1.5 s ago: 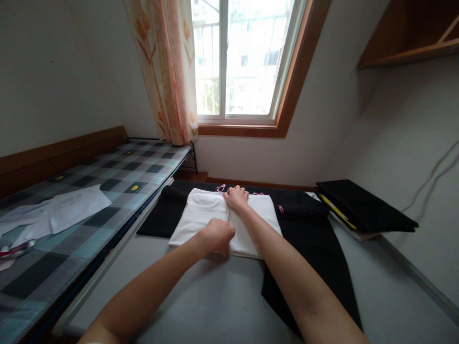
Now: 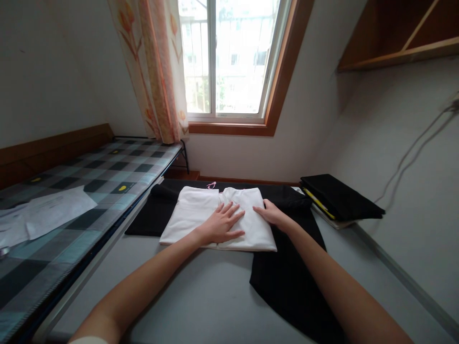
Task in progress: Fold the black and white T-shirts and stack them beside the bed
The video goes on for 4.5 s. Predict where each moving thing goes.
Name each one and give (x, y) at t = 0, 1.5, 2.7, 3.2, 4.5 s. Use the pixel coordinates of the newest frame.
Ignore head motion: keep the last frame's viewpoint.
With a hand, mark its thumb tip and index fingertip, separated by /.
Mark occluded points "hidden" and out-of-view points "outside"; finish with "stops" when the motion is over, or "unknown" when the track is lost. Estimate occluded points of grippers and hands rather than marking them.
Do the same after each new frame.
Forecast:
white T-shirt: (221, 218) (227, 219) (227, 219) (234, 216) (249, 208)
left hand: (244, 234)/(246, 212) (218, 204)/(210, 183) (210, 190)/(211, 186) (211, 190)/(207, 178) (235, 221)/(237, 203)
right hand: (253, 206)/(255, 205) (237, 216)/(233, 206) (241, 219)/(249, 203) (251, 214)/(255, 188) (260, 206)/(264, 196)

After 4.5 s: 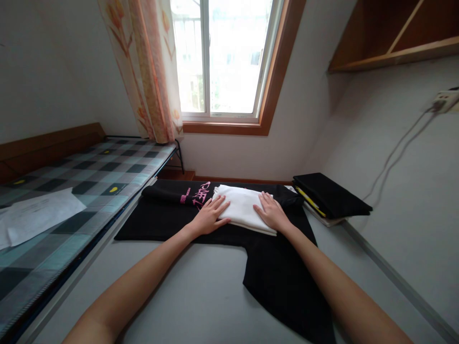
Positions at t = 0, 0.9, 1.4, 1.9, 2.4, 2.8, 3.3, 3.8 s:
white T-shirt: (243, 207) (245, 208) (250, 204) (291, 196) (333, 189) (335, 189) (334, 191) (335, 193)
right hand: (254, 205)/(258, 195) (266, 202)/(266, 207) (270, 207)/(265, 193) unknown

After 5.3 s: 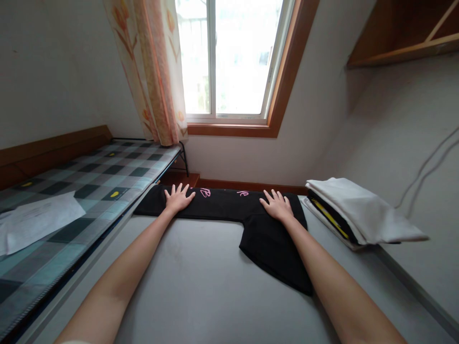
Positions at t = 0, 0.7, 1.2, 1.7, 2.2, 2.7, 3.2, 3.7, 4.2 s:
black T-shirt with pink lettering: (235, 209) (235, 216) (237, 225) stops

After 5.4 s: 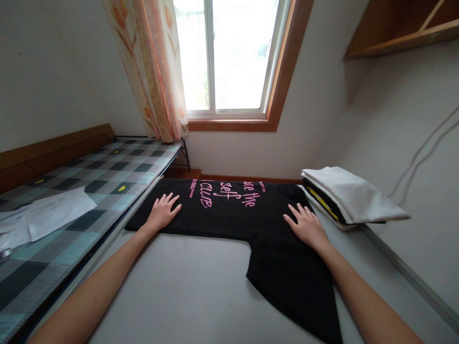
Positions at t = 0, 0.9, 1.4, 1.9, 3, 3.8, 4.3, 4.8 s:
black T-shirt with pink lettering: (240, 214) (240, 214) (240, 214) (239, 212) (239, 211) (238, 208) (224, 205) (224, 205)
right hand: (285, 215)/(290, 206) (286, 215)/(290, 205) (287, 215)/(290, 207) (288, 215)/(287, 207) (304, 210)/(297, 212) (316, 203)/(304, 207) (300, 210)/(296, 205) (304, 211)/(298, 207)

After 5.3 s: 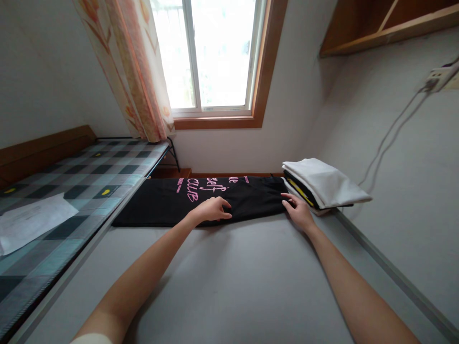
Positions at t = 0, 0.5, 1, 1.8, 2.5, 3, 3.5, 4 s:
left hand: (231, 216)/(231, 210) (232, 221)/(235, 214) (232, 226)/(235, 223) (224, 201)/(222, 196) (230, 203)/(234, 198) (241, 221)/(247, 210) (241, 222)/(248, 212) (234, 207)/(237, 202)
right hand: (283, 201)/(280, 196) (283, 199)/(279, 195) (286, 202)/(280, 197) (284, 199)/(280, 197) (288, 203)/(282, 199) (291, 209)/(284, 208) (296, 216)/(288, 215) (286, 208)/(290, 213)

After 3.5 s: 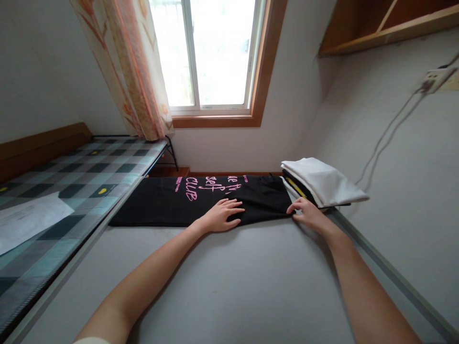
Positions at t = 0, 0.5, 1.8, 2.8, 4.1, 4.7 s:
left hand: (240, 221)/(247, 211) (233, 206)/(237, 202) (242, 225)/(245, 207) (243, 224)/(245, 204) (188, 218)/(202, 209) (116, 216)/(119, 218)
right hand: (295, 215)/(287, 214) (284, 208)/(288, 212) (254, 191)/(252, 189) (264, 210)/(263, 198) (284, 210)/(277, 207) (294, 210)/(288, 209)

